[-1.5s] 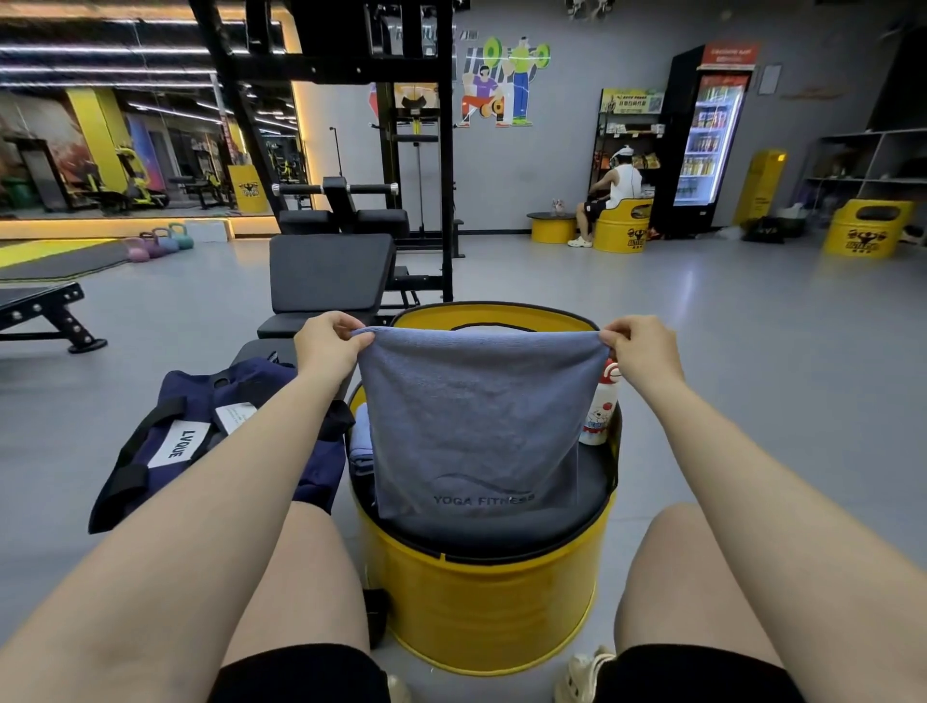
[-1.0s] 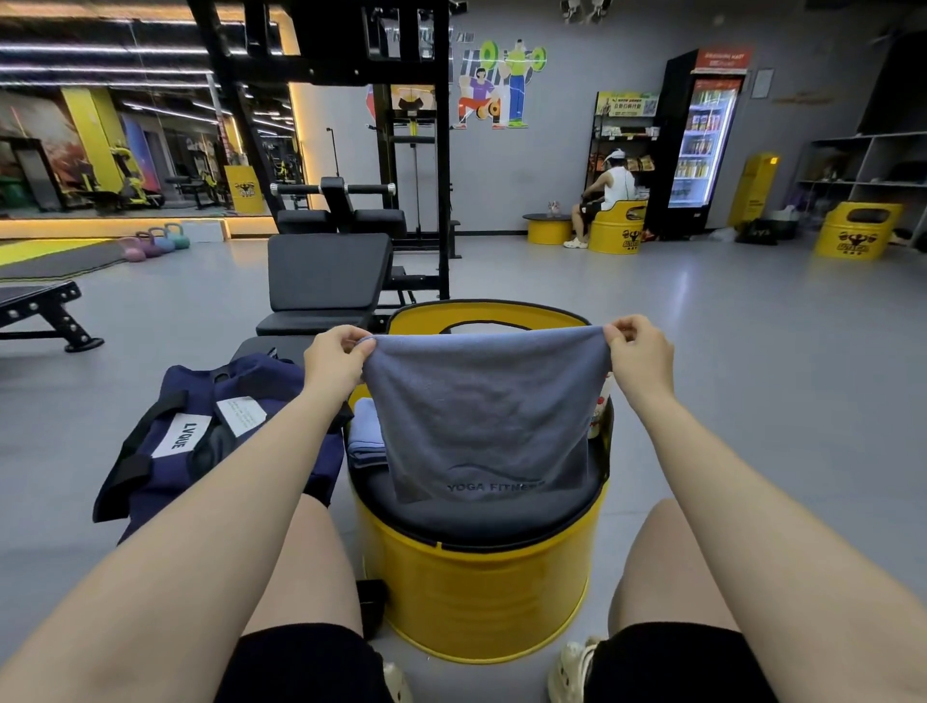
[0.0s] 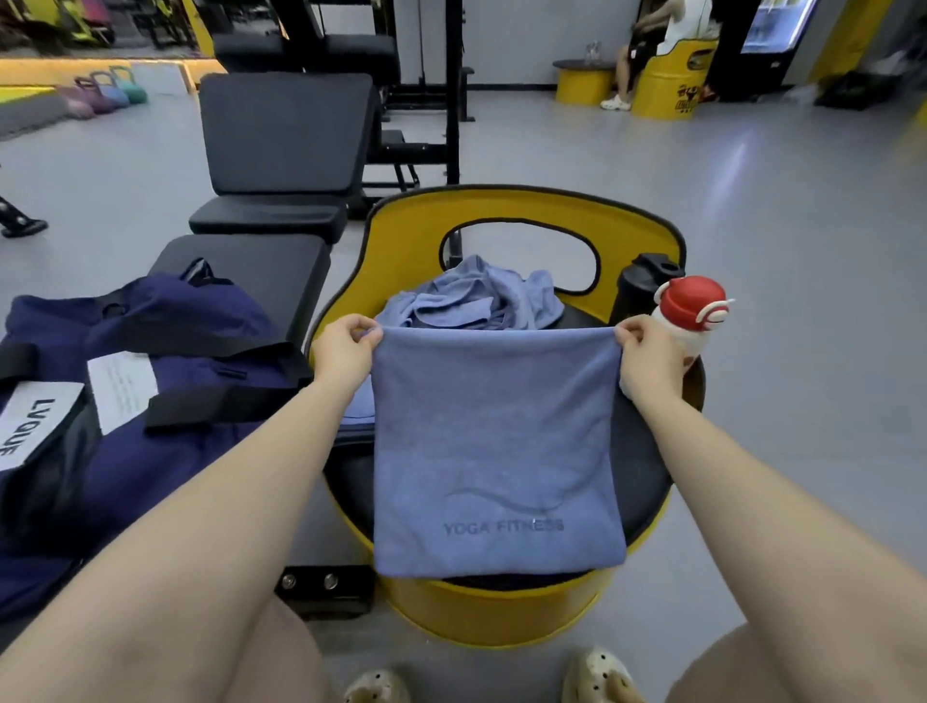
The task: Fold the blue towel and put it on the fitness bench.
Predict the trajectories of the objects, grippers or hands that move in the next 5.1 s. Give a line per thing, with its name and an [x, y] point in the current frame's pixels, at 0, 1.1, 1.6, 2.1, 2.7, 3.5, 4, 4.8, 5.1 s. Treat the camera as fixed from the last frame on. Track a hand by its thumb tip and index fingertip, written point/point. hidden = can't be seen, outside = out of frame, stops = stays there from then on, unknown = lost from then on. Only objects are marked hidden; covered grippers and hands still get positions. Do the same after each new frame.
blue towel: [497, 452] [495, 503] [497, 500] [500, 496] [499, 502] [498, 496] [493, 498] [474, 500] [457, 500]
left hand: [374, 329]/[381, 332] [371, 488]/[381, 485] [373, 533]/[387, 532] [396, 520]/[386, 523] [386, 539]/[383, 537] [489, 482]/[484, 443] [419, 482]/[413, 448] [383, 472]/[374, 486] [361, 455]/[359, 464]
right hand: [628, 334]/[619, 332] [637, 475]/[625, 477] [626, 516]/[619, 519] [613, 512]/[622, 518] [617, 532]/[626, 532] [497, 480]/[495, 443] [559, 475]/[569, 445] [494, 488]/[507, 450] [473, 490]/[485, 451]

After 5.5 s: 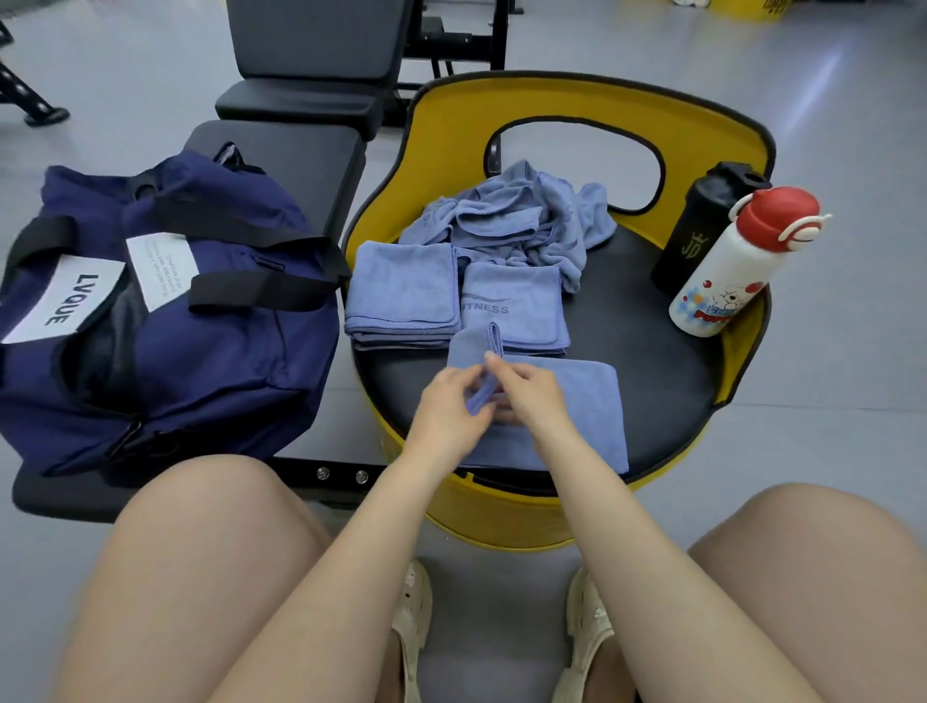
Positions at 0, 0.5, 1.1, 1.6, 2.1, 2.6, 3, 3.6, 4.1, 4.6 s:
blue towel: [568, 406] [528, 398] [570, 406] [556, 406] [556, 408] [564, 412] [576, 367] [521, 276] [514, 277] [508, 287]
left hand: [488, 402]/[492, 373] [487, 437]/[499, 368] [520, 442]/[550, 385] [541, 393]/[538, 350] [543, 396]/[530, 358] [524, 395]/[501, 391] [535, 350]/[520, 343] [483, 267]/[470, 260] [475, 270]/[472, 239] [493, 286]/[480, 253]
right hand: [484, 354]/[479, 378] [548, 374]/[561, 393] [620, 394]/[616, 393] [561, 391]/[565, 358] [557, 391]/[562, 356] [594, 396]/[615, 397] [604, 352]/[618, 352] [562, 271]/[570, 262] [546, 271]/[556, 247] [518, 294]/[526, 264]

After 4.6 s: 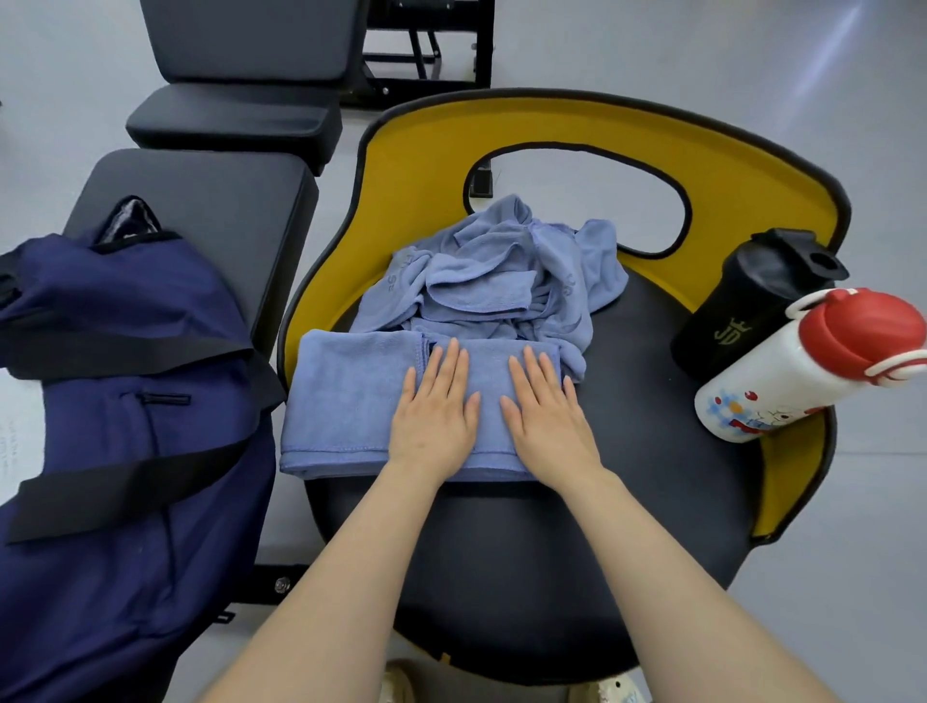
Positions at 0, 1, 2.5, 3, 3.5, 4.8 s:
blue towel: [478, 283] [502, 274] outside hidden hidden hidden
left hand: [474, 387]/[457, 339] [502, 254]/[501, 230] unknown
right hand: [506, 396]/[517, 350] [524, 254]/[520, 243] unknown

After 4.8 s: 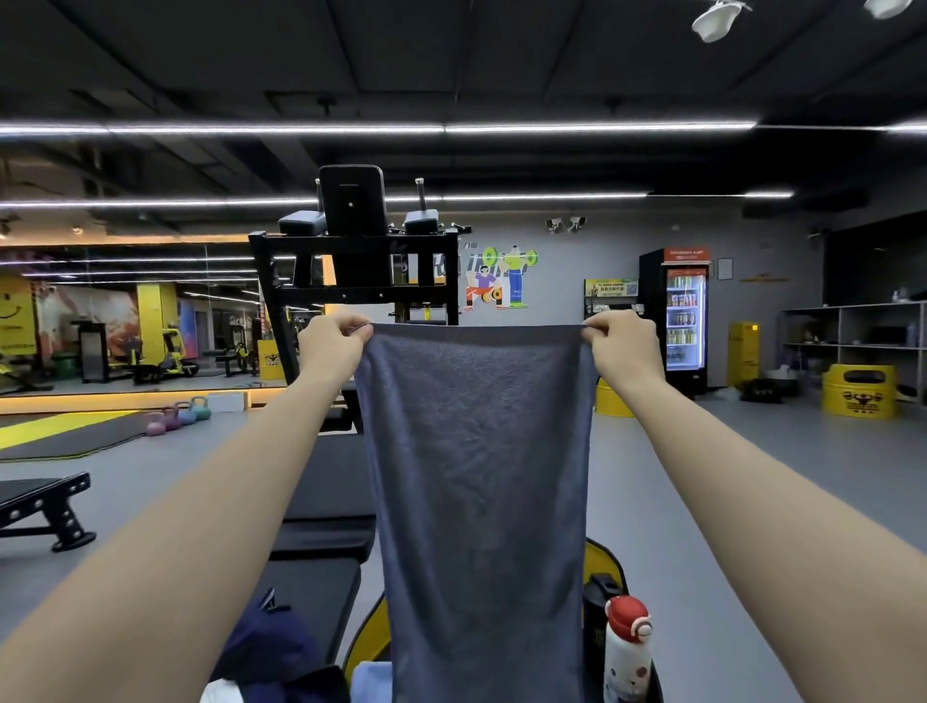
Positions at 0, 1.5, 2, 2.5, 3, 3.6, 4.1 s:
blue towel: [482, 515] outside outside outside outside outside outside
left hand: [366, 325]/[368, 320] [393, 564]/[401, 562] outside outside outside outside outside
right hand: [589, 323]/[581, 327] [555, 558]/[550, 560] outside outside outside outside outside

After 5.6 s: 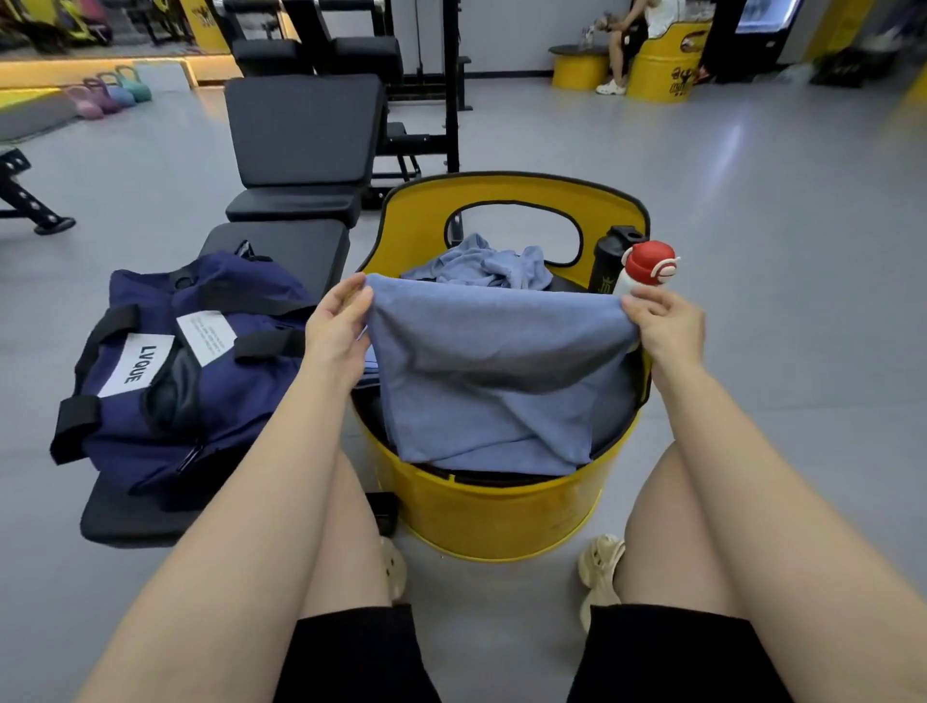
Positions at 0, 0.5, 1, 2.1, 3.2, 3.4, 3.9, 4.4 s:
blue towel: [495, 370] [484, 299] [486, 294] [489, 304] [492, 310] [500, 320] [502, 375] [495, 375]
left hand: [371, 292]/[367, 277] [366, 216]/[361, 202] [365, 227]/[363, 213] [354, 240]/[351, 230] [354, 238]/[354, 240] [363, 242]/[365, 243] [391, 278]/[397, 284] [391, 288]/[396, 288]
right hand: [622, 298]/[626, 288] [597, 226]/[605, 212] [609, 224]/[614, 221] [617, 219]/[617, 209] [629, 227]/[633, 231] [640, 234]/[647, 238] [612, 274]/[617, 275] [586, 277]/[587, 279]

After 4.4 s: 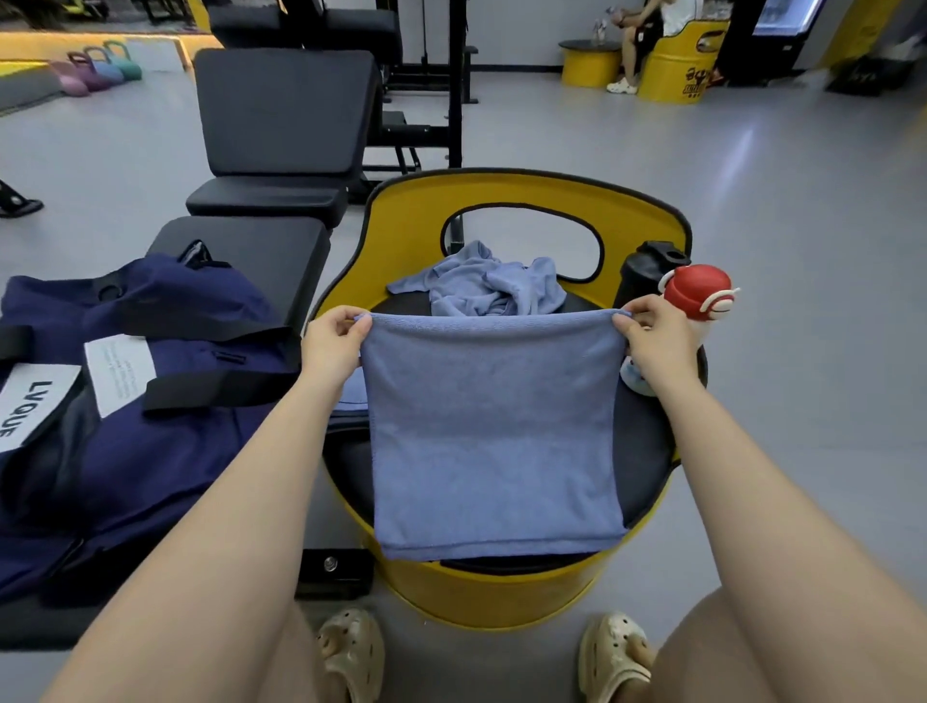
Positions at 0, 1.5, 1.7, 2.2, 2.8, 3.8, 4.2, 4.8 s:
blue towel: [495, 432] [499, 495] [498, 494] [498, 493] [488, 493] [492, 481] [494, 484] [482, 485]
left hand: [365, 314]/[372, 315] [368, 507]/[380, 511] [371, 523]/[382, 526] [392, 519]/[365, 509] [386, 438]/[386, 462] [483, 477]/[467, 432] [445, 483]/[427, 439] [387, 473]/[364, 473]
right hand: [617, 310]/[618, 311] [637, 509]/[634, 508] [637, 526]/[632, 525] [612, 518]/[623, 509] [565, 470]/[571, 439] [507, 474]/[515, 431] [545, 476]/[558, 437] [505, 475]/[516, 436]

